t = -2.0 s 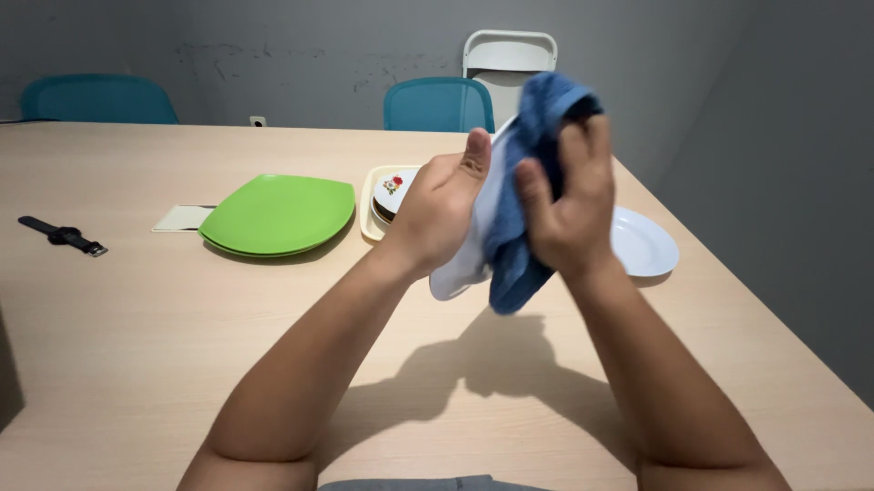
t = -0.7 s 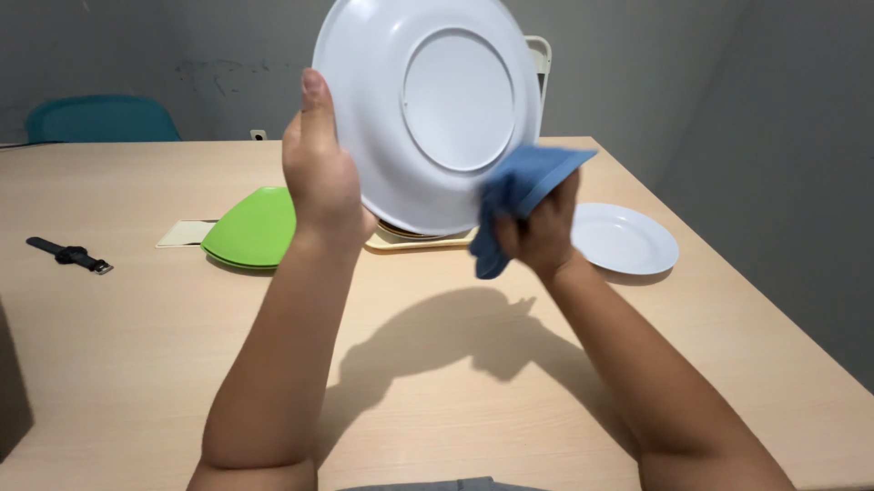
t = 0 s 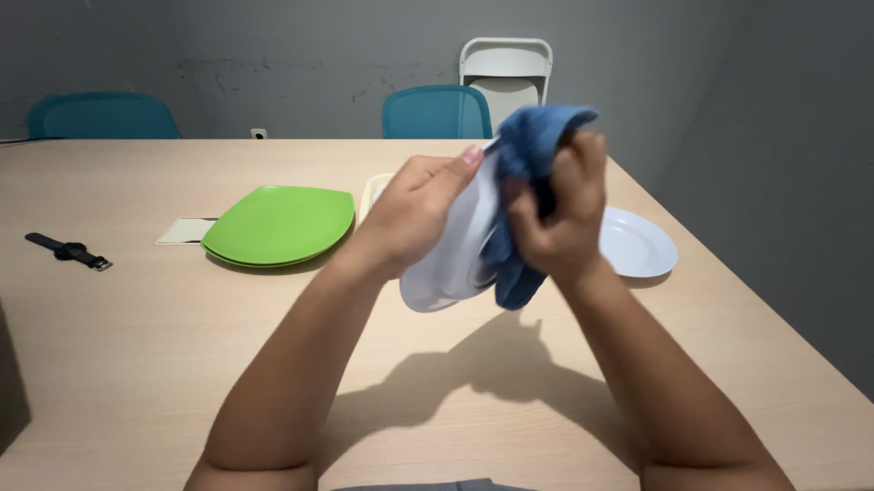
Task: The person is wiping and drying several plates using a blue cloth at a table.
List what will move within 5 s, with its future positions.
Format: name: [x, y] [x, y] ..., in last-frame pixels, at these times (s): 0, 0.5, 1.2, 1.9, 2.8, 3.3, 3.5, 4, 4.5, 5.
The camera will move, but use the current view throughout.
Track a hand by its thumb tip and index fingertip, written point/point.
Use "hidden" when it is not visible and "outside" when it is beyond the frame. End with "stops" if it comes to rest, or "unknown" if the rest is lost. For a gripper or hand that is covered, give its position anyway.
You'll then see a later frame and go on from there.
plain bluish-white plate: [464, 229] [486, 214] [424, 100] [482, 212] [451, 140] [502, 212] [505, 216] [463, 137] [473, 170] [464, 234]
blue cloth: [527, 184] [563, 173] [534, 183] [557, 168] [510, 195] [554, 183] [564, 183] [494, 215] [576, 164] [535, 184]
left hand: [472, 153]/[472, 206] [465, 141]/[447, 204] [291, 83]/[346, 65] [470, 150]/[487, 210] [377, 118]/[428, 126] [493, 163]/[483, 224] [497, 159]/[482, 227] [379, 90]/[416, 124] [395, 97]/[428, 148] [480, 155]/[473, 214]
right hand: [510, 178]/[532, 168] [558, 139]/[584, 118] [505, 208]/[528, 191] [543, 150]/[572, 145] [486, 190]/[516, 173] [536, 134]/[561, 131] [549, 120]/[571, 126] [447, 242]/[470, 247] [572, 137]/[595, 106] [509, 174]/[535, 155]

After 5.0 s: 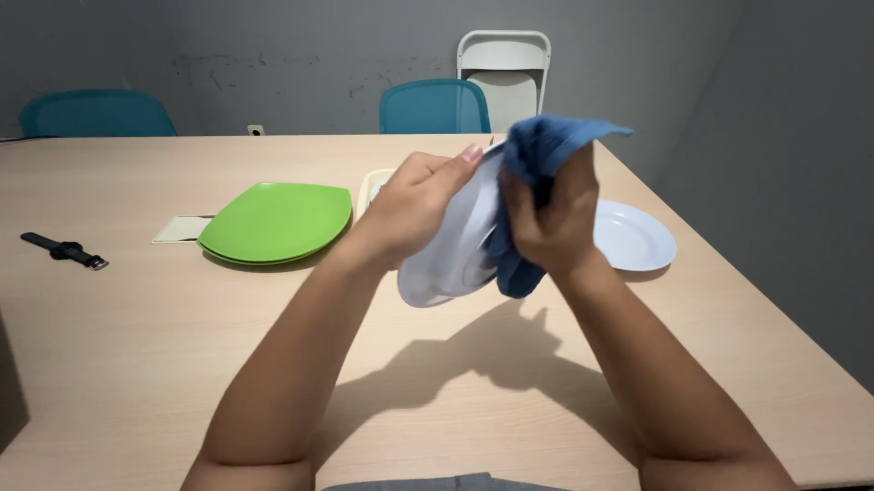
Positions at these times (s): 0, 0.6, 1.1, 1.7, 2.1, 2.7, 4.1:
plain bluish-white plate: [462, 229] [482, 182] [388, 100] [399, 97] [458, 118] [509, 152] [434, 89]
blue cloth: [533, 177] [572, 166] [483, 235] [499, 254] [602, 165] [607, 161] [468, 130]
left hand: [477, 149]/[470, 208] [426, 122]/[453, 168] [276, 81]/[318, 57] [326, 80]/[338, 67] [394, 142]/[425, 165] [466, 174]/[454, 198] [404, 139]/[413, 158]
right hand: [506, 168]/[532, 147] [571, 136]/[582, 115] [463, 215]/[480, 188] [489, 227]/[495, 218] [609, 117]/[629, 105] [606, 102]/[655, 83] [655, 231]/[644, 183]

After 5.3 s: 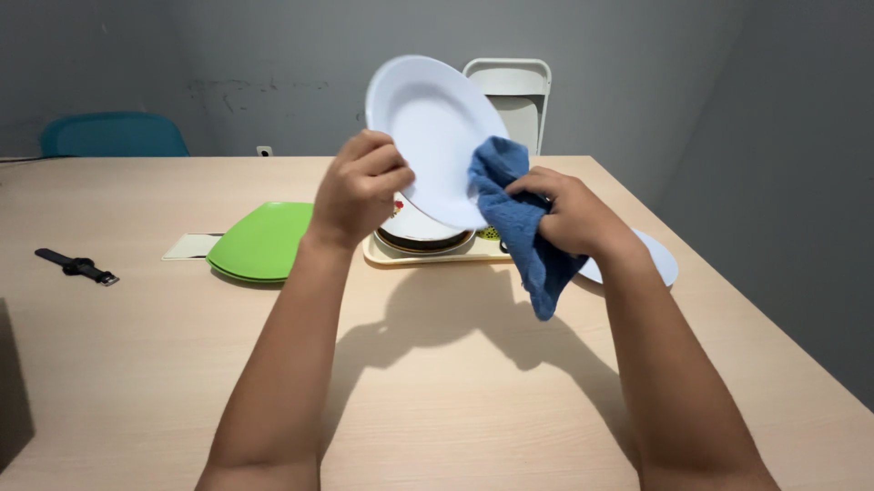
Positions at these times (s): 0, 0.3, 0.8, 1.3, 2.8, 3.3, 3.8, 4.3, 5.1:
plain bluish-white plate: [437, 142] [395, 107] [468, 130] [597, 183] [628, 246] [621, 242] stops
blue cloth: [522, 225] [520, 290] [509, 323] [509, 323] [509, 323] [509, 323] [509, 323] [509, 323] [522, 329]
white floral deep plate: [421, 224] [421, 224] [421, 224] [421, 224] [421, 224] [433, 208] [422, 213] [457, 244] [414, 264]
left hand: [400, 158]/[406, 181] [361, 151]/[377, 172] [428, 165]/[434, 190] [436, 192]/[444, 162] [405, 231]/[408, 221] [412, 255]/[419, 232] [385, 222]/[393, 220] [402, 285]/[381, 252] [378, 288]/[361, 265]
right hand: [548, 218]/[505, 197] [540, 242]/[504, 228] [555, 152]/[547, 152] [657, 186]/[651, 187] [685, 275]/[692, 271] [677, 207]/[690, 201] [502, 208]/[504, 214] [498, 269]/[494, 263] [499, 318]/[482, 286]

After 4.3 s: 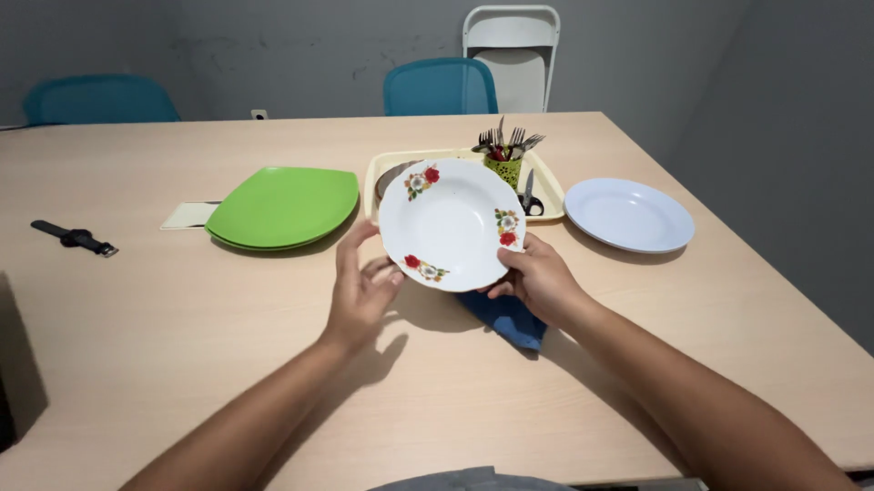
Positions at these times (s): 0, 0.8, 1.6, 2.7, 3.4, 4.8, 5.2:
blue cloth: [508, 316] [523, 310] [463, 183] [463, 263] [442, 268] [463, 226] [453, 252]
white floral deep plate: [452, 225] [407, 249] [483, 155] [427, 132] [444, 151] [415, 204] [458, 182]
left hand: [400, 268]/[377, 234] [375, 271]/[357, 247] [412, 118]/[439, 95] [370, 119]/[414, 102] [399, 129]/[438, 118] [418, 155]/[443, 133] [421, 143]/[453, 138]
right hand: [498, 249]/[494, 242] [500, 298]/[482, 266] [463, 160]/[453, 125] [442, 209]/[426, 174] [430, 193]/[421, 165] [480, 157]/[491, 121] [444, 186]/[436, 161]

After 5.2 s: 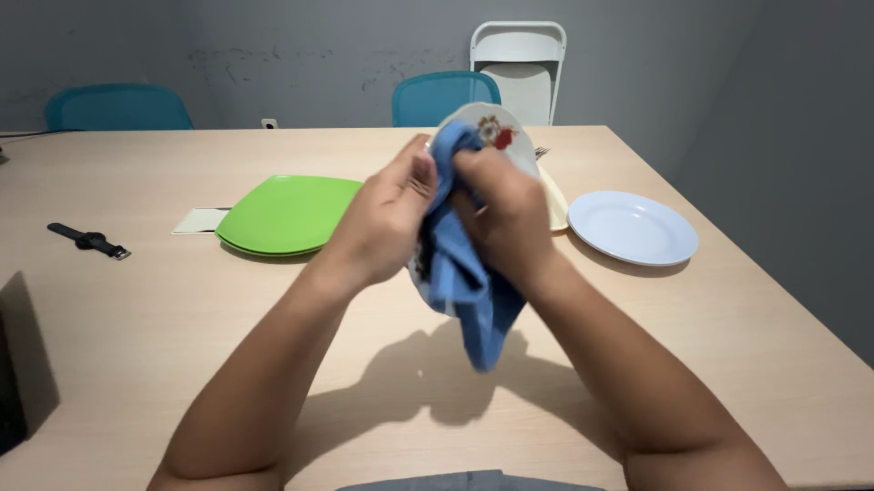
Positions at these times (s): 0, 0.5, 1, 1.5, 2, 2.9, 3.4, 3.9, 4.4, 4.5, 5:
blue cloth: [464, 252] [474, 215] [481, 242] [440, 298] [479, 209] [475, 214] [436, 294] [491, 189] [436, 199] [461, 164] [545, 172]
white floral deep plate: [478, 184] [435, 187] [445, 188] [470, 171] [443, 215] [436, 208] [454, 163] [446, 211] [427, 140] [419, 138] [469, 171]
left hand: [434, 146]/[464, 142] [411, 156]/[434, 133] [418, 142]/[446, 136] [423, 141]/[455, 132] [436, 163]/[461, 161] [429, 157]/[451, 150] [417, 143]/[443, 131] [442, 165]/[462, 159] [351, 115]/[414, 107] [332, 112]/[397, 92] [379, 129]/[396, 95]
right hand: [453, 189]/[447, 164] [480, 169]/[481, 150] [482, 163]/[469, 154] [434, 211]/[422, 182] [499, 150]/[498, 110] [464, 159]/[485, 127] [417, 231]/[408, 200] [509, 131]/[521, 104] [433, 233]/[429, 202] [468, 193]/[471, 168] [542, 127]/[539, 118]

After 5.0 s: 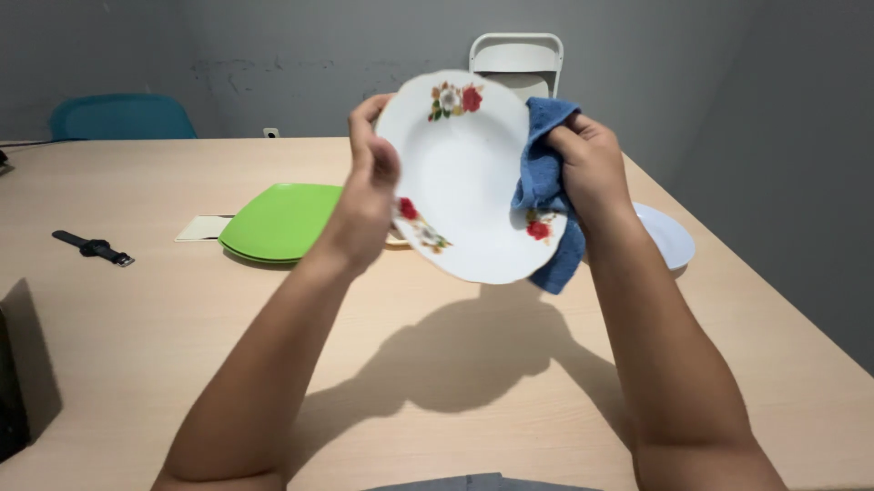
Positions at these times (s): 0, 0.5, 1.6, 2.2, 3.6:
blue cloth: [546, 177] [540, 178] [583, 124] [443, 187] [429, 274]
white floral deep plate: [471, 177] [472, 188] [467, 166] [452, 207] [438, 127]
left hand: [384, 137]/[401, 104] [392, 184]/[409, 158] [403, 135]/[417, 155] [407, 145]/[429, 166] [319, 105]/[336, 144]
right hand: [543, 133]/[540, 125] [524, 145]/[517, 135] [568, 122]/[582, 99] [416, 239]/[418, 197] [522, 156]/[530, 135]

